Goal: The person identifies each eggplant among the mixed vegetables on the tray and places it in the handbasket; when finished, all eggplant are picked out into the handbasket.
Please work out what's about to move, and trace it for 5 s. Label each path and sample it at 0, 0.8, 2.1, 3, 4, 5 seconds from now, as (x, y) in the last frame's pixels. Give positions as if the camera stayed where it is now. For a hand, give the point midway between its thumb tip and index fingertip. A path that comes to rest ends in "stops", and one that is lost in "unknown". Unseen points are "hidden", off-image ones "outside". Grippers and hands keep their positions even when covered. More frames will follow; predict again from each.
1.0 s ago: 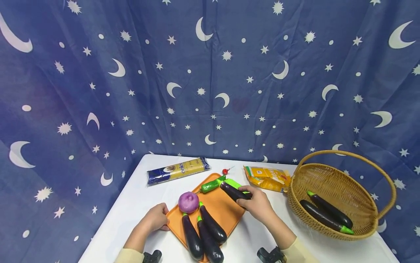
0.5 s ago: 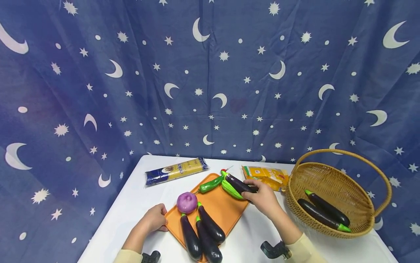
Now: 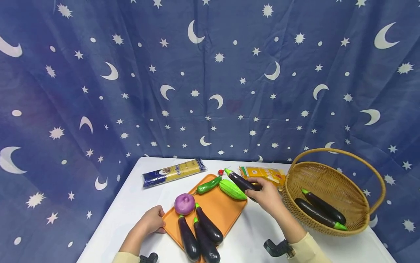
dark purple eggplant with green stem: (241, 183) (251, 181) (272, 180) (280, 181) (291, 183) (309, 190)
right hand: (246, 186) (255, 184) (275, 183) (283, 184) (294, 186) (315, 194)

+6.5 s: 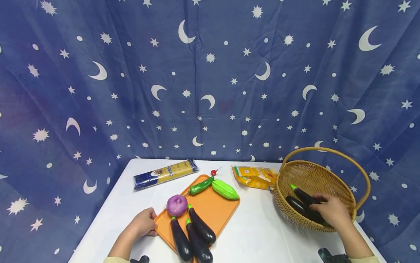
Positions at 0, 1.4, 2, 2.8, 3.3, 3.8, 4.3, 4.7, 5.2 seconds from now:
right hand: (312, 201) (281, 174) (259, 176) (237, 184) (230, 189) (220, 196) (213, 200) (210, 203) (206, 210)

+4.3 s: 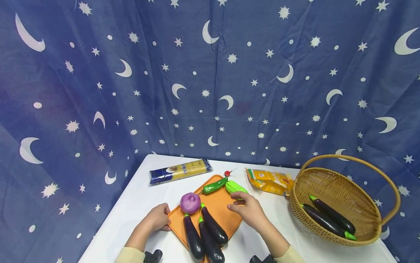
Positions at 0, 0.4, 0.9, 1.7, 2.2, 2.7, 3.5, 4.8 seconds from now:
dark purple eggplant with green stem: (215, 226) (215, 226) (215, 226) (215, 226) (215, 226) (212, 225) (213, 224) (223, 208)
right hand: (227, 201) (223, 204) (219, 210) (214, 219) (212, 222) (211, 226) (213, 224) (223, 208)

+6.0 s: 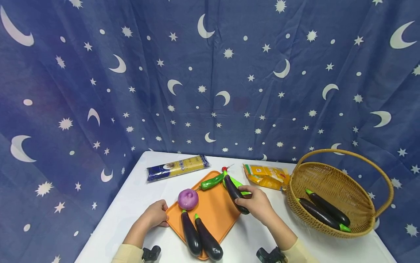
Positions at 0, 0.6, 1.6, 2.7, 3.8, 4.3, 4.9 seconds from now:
dark purple eggplant with green stem: (235, 194) (246, 188) (264, 184) (281, 184) (306, 191) (316, 192) (323, 202)
right hand: (236, 195) (246, 189) (263, 185) (280, 184) (306, 189) (317, 193) (324, 201)

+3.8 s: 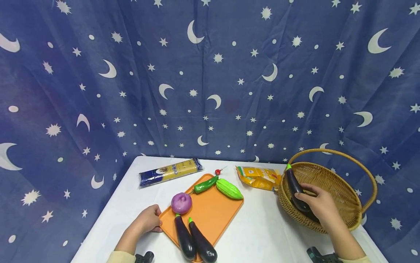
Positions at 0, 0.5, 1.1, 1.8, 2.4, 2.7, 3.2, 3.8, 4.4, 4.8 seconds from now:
dark purple eggplant with green stem: (296, 190) (305, 191) (313, 200) (314, 203) (318, 207) stops
right hand: (297, 189) (307, 191) (314, 199) (317, 205) (325, 198) (324, 193) (318, 185) (304, 177) (286, 172) (275, 173)

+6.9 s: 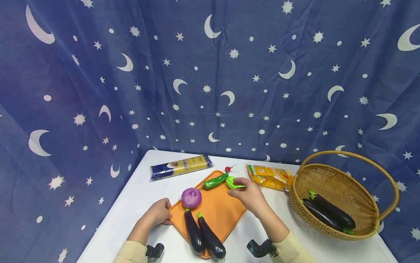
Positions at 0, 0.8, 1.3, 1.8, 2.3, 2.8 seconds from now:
right hand: (229, 187) (216, 201) (213, 208) (210, 215) (207, 220) (205, 225)

